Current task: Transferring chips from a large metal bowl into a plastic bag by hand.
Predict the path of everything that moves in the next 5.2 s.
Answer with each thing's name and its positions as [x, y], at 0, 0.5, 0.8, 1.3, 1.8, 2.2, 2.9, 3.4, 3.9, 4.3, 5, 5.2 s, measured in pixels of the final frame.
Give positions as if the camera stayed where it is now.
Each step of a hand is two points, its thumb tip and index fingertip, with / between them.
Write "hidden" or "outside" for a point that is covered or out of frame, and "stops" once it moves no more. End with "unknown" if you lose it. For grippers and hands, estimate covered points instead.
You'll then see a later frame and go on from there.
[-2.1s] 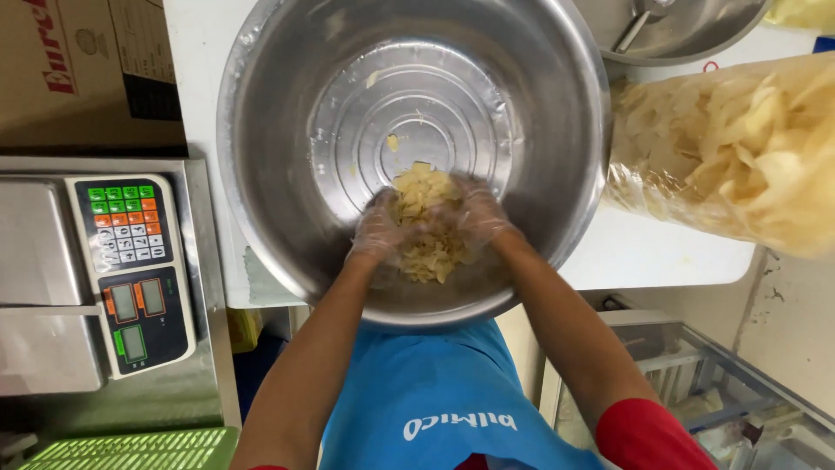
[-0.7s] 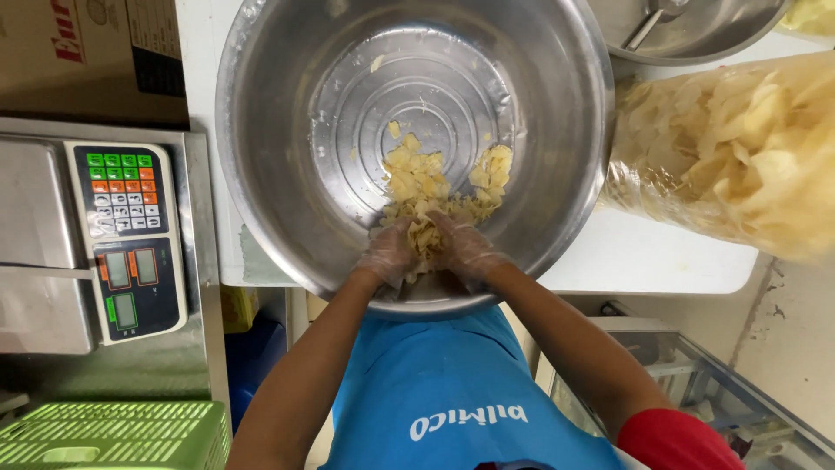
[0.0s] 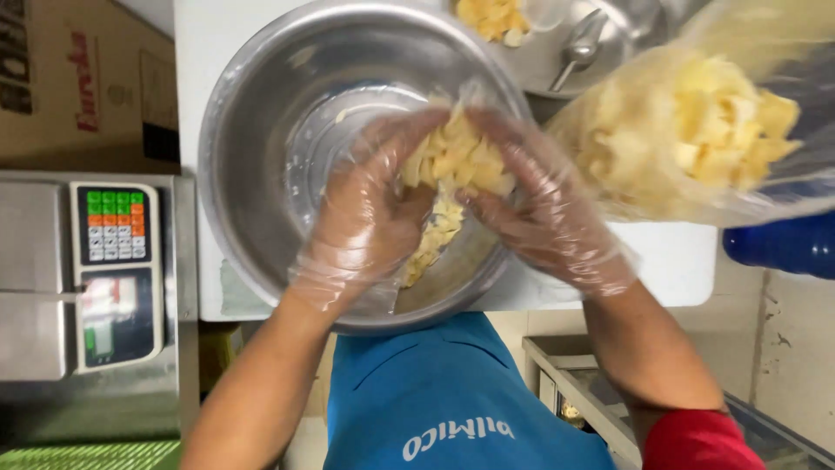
pile of yellow chips: [431, 242] [431, 242] [431, 242] [431, 242] [340, 183] [354, 191] [371, 210] [379, 205] [379, 205] [379, 205] [380, 233] [377, 245]
handful of yellow chips: [454, 157] outside hidden hidden hidden hidden hidden hidden hidden hidden hidden hidden
handful of yellow chips: hidden hidden hidden hidden hidden [378, 222] [379, 226] [382, 215] outside hidden hidden hidden
left hand: [421, 185]/[444, 113] outside outside/[780, 50] [348, 218]/[334, 198] [358, 210]/[354, 197] [370, 240]/[374, 201] [371, 239]/[368, 215] [372, 221]/[382, 198] [710, 56]/outside [650, 24]/outside [352, 248]/[340, 238] [357, 248]/[357, 247]
right hand: [459, 188]/[473, 114] outside outside [439, 196]/[433, 162] [406, 212]/[402, 198] [376, 246]/[377, 195] [372, 241]/[377, 196] [379, 223]/[372, 196] [751, 102]/outside outside [357, 199]/[375, 158] [369, 238]/[366, 207]

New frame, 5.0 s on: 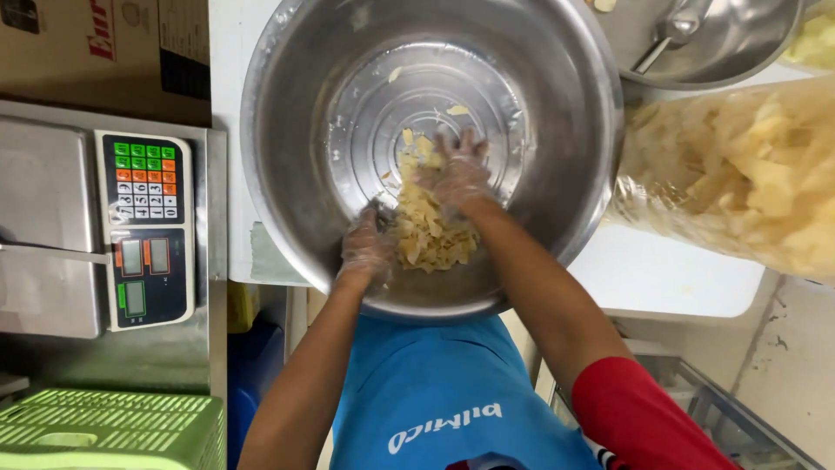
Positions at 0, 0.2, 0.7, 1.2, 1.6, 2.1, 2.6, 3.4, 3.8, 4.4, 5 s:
pile of yellow chips: [431, 219] [422, 228] [453, 228] [449, 228] [451, 227] [454, 228] [415, 218] [404, 221] [453, 239] [453, 239] [431, 229]
handful of yellow chips: hidden hidden [495, 214] [514, 254] outside hidden hidden hidden hidden hidden hidden
few yellow chips: hidden hidden hidden hidden hidden hidden hidden [415, 200] [617, 215] hidden hidden
few yellow chips: hidden hidden hidden hidden hidden hidden hidden [339, 197] [482, 173] hidden hidden
left hand: [398, 230]/[385, 217] [397, 226]/[396, 223] [431, 225]/[426, 218] [426, 237]/[428, 222] [420, 256]/[429, 244] [426, 255]/[421, 248] [368, 208]/[370, 198] [343, 178]/[344, 167] [492, 157]/[486, 130] [655, 148]/[658, 105] [404, 229]/[397, 209]
right hand: [414, 182]/[436, 137] [421, 225]/[419, 189] [497, 214]/[488, 205] [498, 254]/[491, 233] outside [577, 235]/[576, 215] [413, 238]/[409, 224] [410, 222]/[407, 193] [596, 246]/[623, 207] outside [449, 265]/[460, 206]

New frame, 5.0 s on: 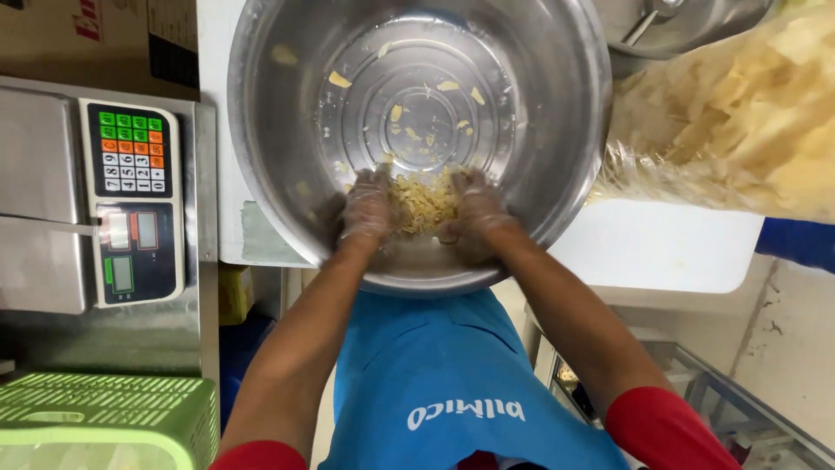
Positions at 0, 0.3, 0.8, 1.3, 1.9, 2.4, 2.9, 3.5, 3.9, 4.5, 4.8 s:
pile of yellow chips: [421, 205] [427, 204] [432, 202] [411, 201] [393, 186] [405, 185] [407, 188] [406, 188] [410, 187] [404, 198] [404, 198]
few yellow chips: hidden hidden hidden hidden hidden hidden hidden hidden [441, 214] outside hidden
left hand: [395, 206]/[387, 187] [384, 204]/[381, 205] [414, 206]/[415, 207] [374, 178]/[372, 183] [376, 209]/[377, 214] [405, 234]/[401, 236] [407, 232]/[407, 230] [410, 221]/[407, 220] [422, 217]/[415, 215] outside outside
right hand: [441, 241]/[451, 182] [447, 202]/[451, 182] [481, 183]/[480, 180] [442, 215]/[439, 211] [399, 207]/[399, 195] [431, 234]/[431, 224] [426, 244]/[434, 232] [436, 232]/[438, 212] [437, 226]/[430, 217] outside outside

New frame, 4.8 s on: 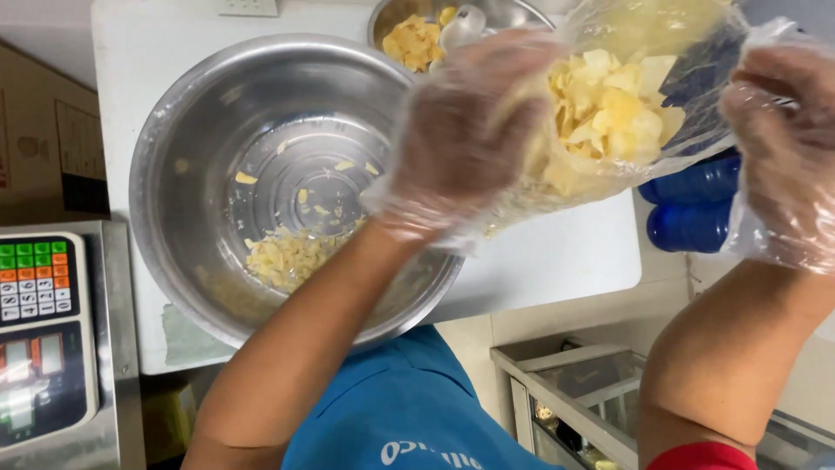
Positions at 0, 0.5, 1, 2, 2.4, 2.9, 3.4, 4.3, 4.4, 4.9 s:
large metal bowl: [300, 196] [300, 196] [300, 196] [300, 196] [277, 153] [263, 150] [267, 156] [293, 186] stops
pile of yellow chips: [294, 257] [294, 257] [294, 257] [284, 248] [270, 250] [270, 250] [310, 252] [275, 269] stops
left hand: [545, 92]/[560, 54] [436, 172]/[432, 128] [235, 242]/[222, 228] [254, 228]/[260, 219] [200, 217]/[199, 210] [172, 209]/[169, 204] [174, 206]/[169, 203] [230, 280]/[227, 281] stops
right hand: [714, 91]/[732, 60] [612, 116]/[621, 105] [369, 221]/[361, 205] [317, 241]/[310, 231] [316, 169]/[324, 161] [226, 217]/[223, 185] [342, 236]/[335, 223] [359, 265]/[342, 260] [358, 263]/[340, 257] [343, 264]/[339, 256]

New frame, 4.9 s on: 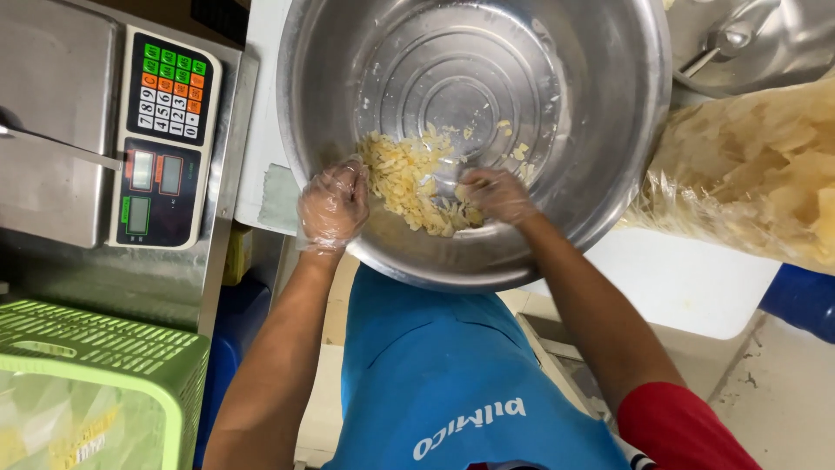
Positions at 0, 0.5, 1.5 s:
right hand: [462, 196]/[461, 186] [459, 204]/[453, 201] [441, 234]/[447, 205]

